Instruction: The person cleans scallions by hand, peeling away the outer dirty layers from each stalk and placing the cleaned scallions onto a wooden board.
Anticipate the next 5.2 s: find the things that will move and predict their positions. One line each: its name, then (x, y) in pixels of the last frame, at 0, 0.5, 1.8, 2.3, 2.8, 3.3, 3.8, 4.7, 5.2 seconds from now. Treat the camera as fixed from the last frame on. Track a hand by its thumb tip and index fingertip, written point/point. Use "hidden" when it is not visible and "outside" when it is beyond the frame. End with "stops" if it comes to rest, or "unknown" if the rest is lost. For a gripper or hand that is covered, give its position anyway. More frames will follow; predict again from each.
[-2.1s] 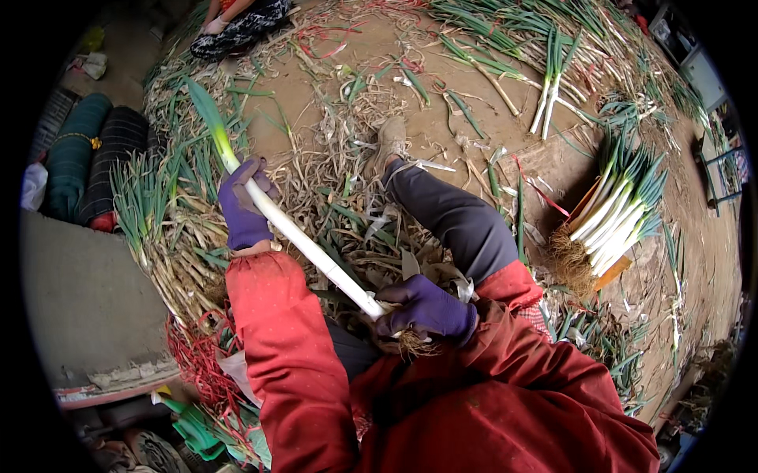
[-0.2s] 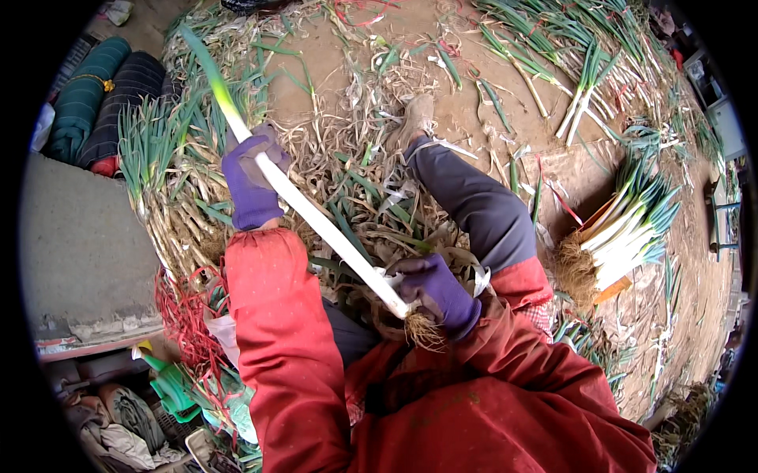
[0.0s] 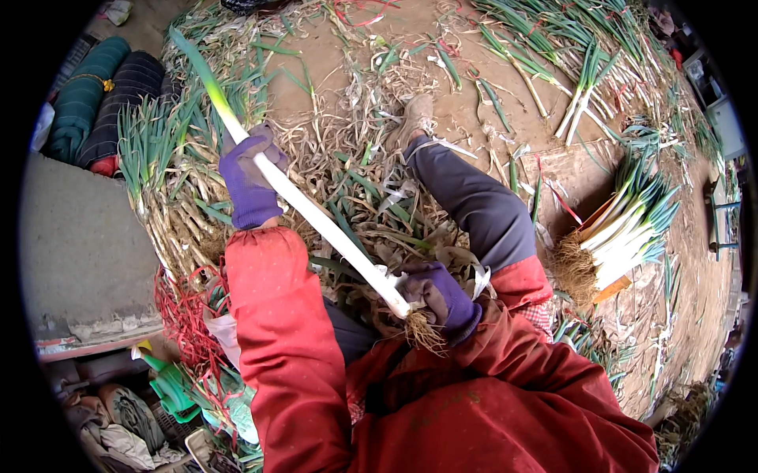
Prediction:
long white scallion with roots: (294, 199) (286, 207) (289, 196) (284, 195) (291, 196) (274, 182) (275, 195) stops
left hand: (263, 134)/(245, 118) (251, 138)/(236, 123) (251, 127)/(235, 108) (254, 125)/(237, 110) (253, 132)/(238, 116) (240, 115)/(243, 111) (236, 125)/(235, 121) (236, 130)/(229, 129) (229, 133)/(217, 128)
right hand: (394, 316)/(402, 309) (444, 329)/(429, 313) (405, 273)/(392, 254) (375, 283)/(373, 281) (401, 297)/(401, 301) (392, 297)/(387, 289) (393, 298)/(410, 295) (366, 259)/(377, 259) (394, 282)/(394, 262)

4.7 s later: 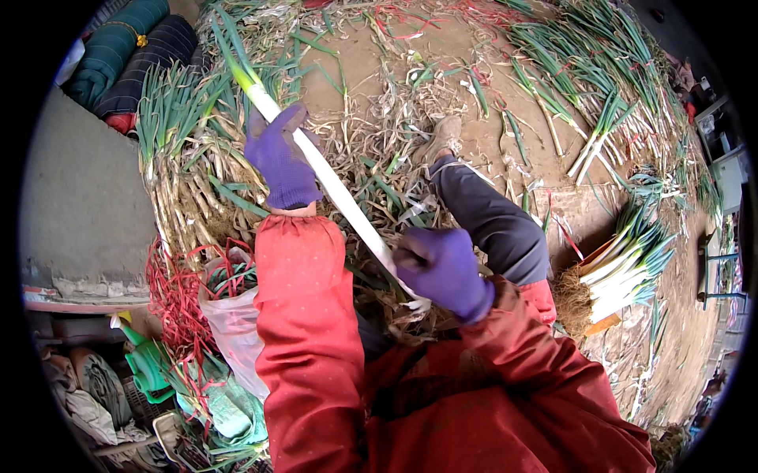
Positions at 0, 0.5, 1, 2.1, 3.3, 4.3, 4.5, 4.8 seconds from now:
long white scallion with roots: (326, 177) (321, 182) (314, 186) (325, 194) (328, 193) (327, 190) (327, 193) (320, 193)
left hand: (295, 105)/(284, 103) (284, 107)/(270, 100) (270, 109)/(259, 107) (279, 110)/(274, 111) (305, 105)/(300, 88) (295, 103)/(302, 87) (287, 104)/(297, 91) (274, 107)/(291, 88)
right hand: (405, 259)/(416, 260) (429, 284)/(434, 264) (432, 307)/(432, 268) (438, 316)/(437, 307) (420, 316)/(404, 308) (414, 321)/(395, 320) (416, 334)/(408, 330) (406, 323)/(395, 325)

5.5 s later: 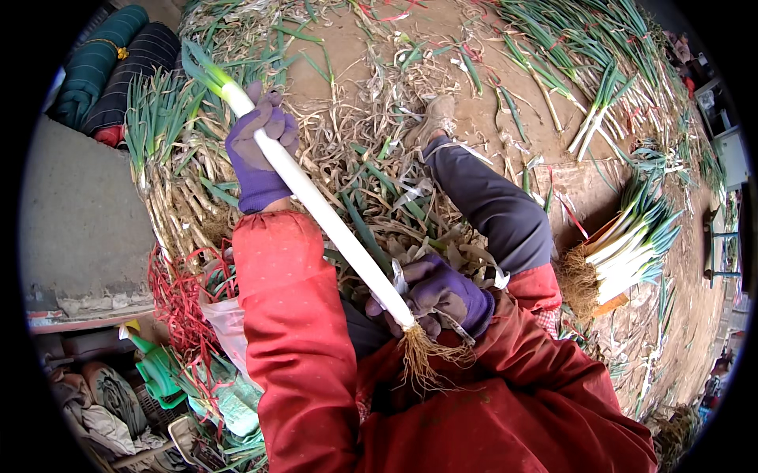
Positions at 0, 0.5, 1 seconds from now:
right hand: (411, 311)/(400, 322) (411, 316)/(403, 319) (409, 323)/(418, 323)

